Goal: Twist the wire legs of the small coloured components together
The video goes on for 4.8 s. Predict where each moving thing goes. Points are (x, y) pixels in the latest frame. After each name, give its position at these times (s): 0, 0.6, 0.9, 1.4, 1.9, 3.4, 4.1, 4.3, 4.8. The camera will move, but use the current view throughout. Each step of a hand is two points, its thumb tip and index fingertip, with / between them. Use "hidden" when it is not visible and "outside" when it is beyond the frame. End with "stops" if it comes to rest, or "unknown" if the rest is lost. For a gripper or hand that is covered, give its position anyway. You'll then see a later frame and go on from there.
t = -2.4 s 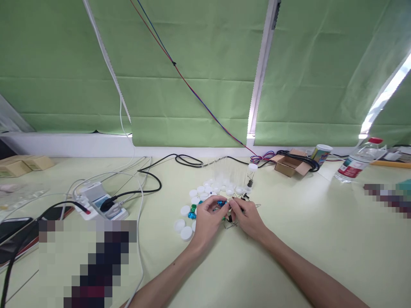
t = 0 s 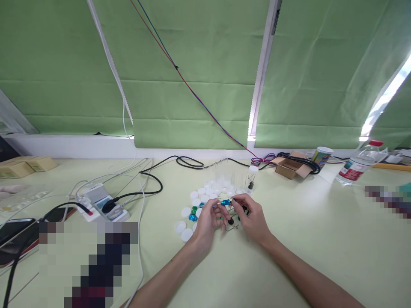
left hand: (219, 198)/(223, 209) (227, 198)/(228, 211) (227, 198)/(229, 211) (218, 192)/(225, 203) (225, 197)/(230, 212) stops
right hand: (235, 202)/(232, 201) (235, 202)/(232, 201) (235, 201)/(232, 200) (235, 201)/(233, 200) (234, 203)/(232, 201) (233, 202)/(230, 203) (233, 202)/(237, 216) (234, 202)/(238, 217) (232, 204)/(229, 205)

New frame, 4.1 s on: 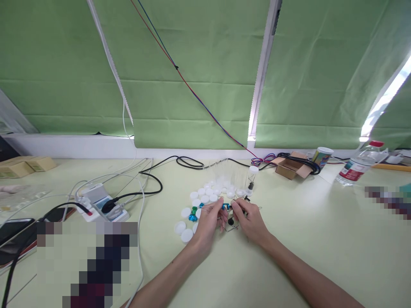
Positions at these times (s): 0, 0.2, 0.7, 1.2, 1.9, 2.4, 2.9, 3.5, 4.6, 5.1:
right hand: (233, 203)/(237, 217) (234, 202)/(238, 217) (232, 204)/(230, 206) (231, 207)/(228, 206) (234, 202)/(237, 219) (235, 202)/(235, 218) (231, 208)/(228, 205) (231, 206)/(234, 216) (231, 207)/(230, 204) (232, 206)/(232, 211)

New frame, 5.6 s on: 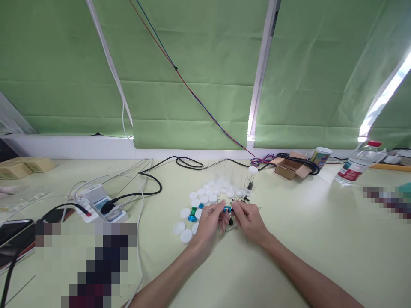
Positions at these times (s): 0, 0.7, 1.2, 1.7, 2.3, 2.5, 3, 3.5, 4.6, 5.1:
right hand: (233, 204)/(238, 219) (233, 203)/(233, 210) (232, 204)/(235, 214) (234, 201)/(241, 218) (233, 204)/(234, 214) (231, 205)/(231, 210) (232, 205)/(237, 217) stops

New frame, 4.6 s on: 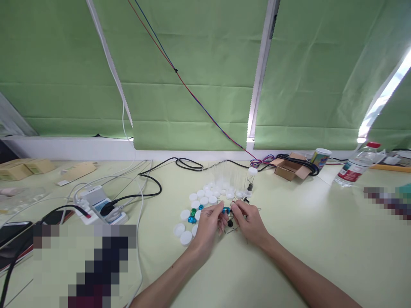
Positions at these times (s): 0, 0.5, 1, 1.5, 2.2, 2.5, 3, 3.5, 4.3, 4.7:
right hand: (232, 205)/(237, 218) (236, 201)/(240, 220) (231, 206)/(233, 214) (234, 203)/(239, 220) (234, 203)/(232, 209) (231, 210)/(229, 201) (231, 210)/(228, 206) stops

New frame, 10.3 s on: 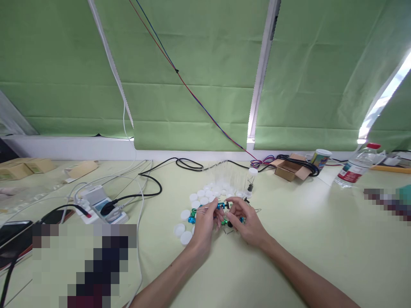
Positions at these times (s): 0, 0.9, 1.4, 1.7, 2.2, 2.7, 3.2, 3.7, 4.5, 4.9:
right hand: (227, 213)/(226, 204) (230, 207)/(230, 214) (233, 204)/(236, 220) (228, 212)/(225, 208) (229, 209)/(232, 223) (231, 205)/(232, 225) (228, 210)/(225, 218) (228, 211)/(223, 210) (230, 208)/(234, 226) (231, 208)/(233, 227)

